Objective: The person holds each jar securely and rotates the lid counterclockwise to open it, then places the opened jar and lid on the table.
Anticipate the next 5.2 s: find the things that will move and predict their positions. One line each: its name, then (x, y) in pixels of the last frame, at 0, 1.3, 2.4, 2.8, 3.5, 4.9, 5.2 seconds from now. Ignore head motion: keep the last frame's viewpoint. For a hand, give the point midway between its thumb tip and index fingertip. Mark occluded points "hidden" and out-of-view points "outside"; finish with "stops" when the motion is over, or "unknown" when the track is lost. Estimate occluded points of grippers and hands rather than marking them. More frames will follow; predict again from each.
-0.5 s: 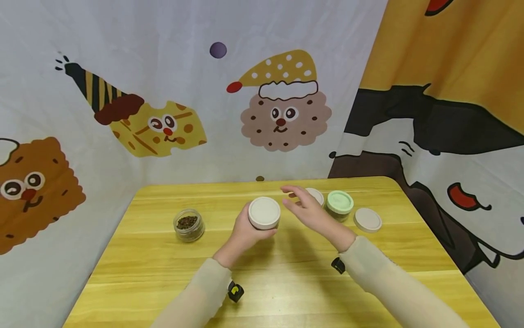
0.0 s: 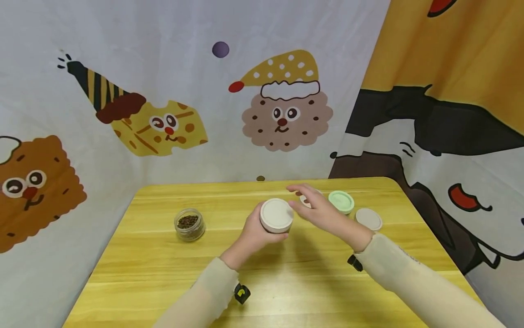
right hand: (288, 196) (274, 215) stops

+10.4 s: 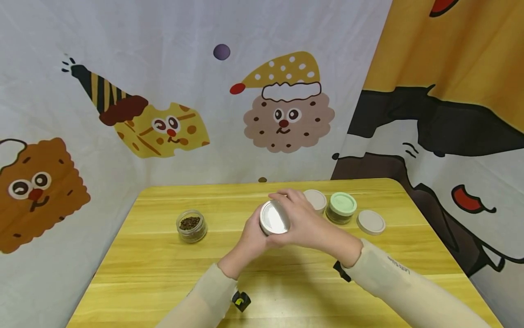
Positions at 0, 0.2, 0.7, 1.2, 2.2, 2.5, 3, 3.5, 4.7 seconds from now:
off-white screw lid: (275, 216) (275, 216) (274, 217) (275, 215) (318, 203) (332, 208) (355, 227) (370, 242) (380, 248)
right hand: (269, 219) (270, 218) (269, 219) (270, 218) (313, 204) (328, 208) (353, 228) (370, 242) (381, 248)

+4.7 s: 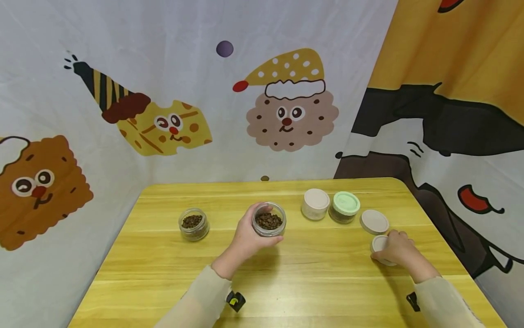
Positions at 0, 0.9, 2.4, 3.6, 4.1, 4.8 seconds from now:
clear jar of dried leaves: (269, 220) (265, 221) (233, 224) stops
left hand: (277, 221) (274, 222) (238, 225) stops
right hand: (384, 248) (385, 247) (343, 225) (317, 231) (295, 232) (265, 223)

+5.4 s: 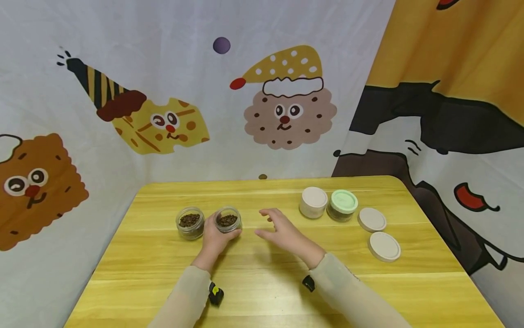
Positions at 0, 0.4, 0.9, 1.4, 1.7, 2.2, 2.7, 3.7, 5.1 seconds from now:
left hand: (230, 222) (229, 221) (230, 214) (240, 200) (249, 197) (263, 197) (274, 199) (275, 202) (283, 201)
right hand: (258, 222) (260, 221) (267, 219) (290, 211) (312, 208) (321, 213) (317, 210) (313, 206) (311, 201)

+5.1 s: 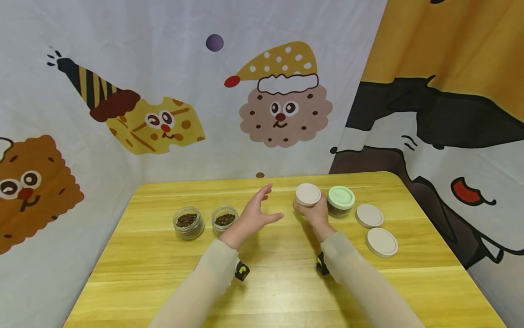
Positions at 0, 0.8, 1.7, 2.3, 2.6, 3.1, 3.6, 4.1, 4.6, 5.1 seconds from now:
jar with pale pink lid: (308, 198) (304, 198) (296, 202) (287, 210) (280, 214) (273, 219) stops
left hand: (279, 199) (275, 201) (271, 201) (276, 204) (280, 210) (278, 218) stops
right hand: (308, 199) (305, 199) (293, 204) (284, 212) (278, 218) (272, 223) (272, 224) (271, 223) (271, 224) (273, 218)

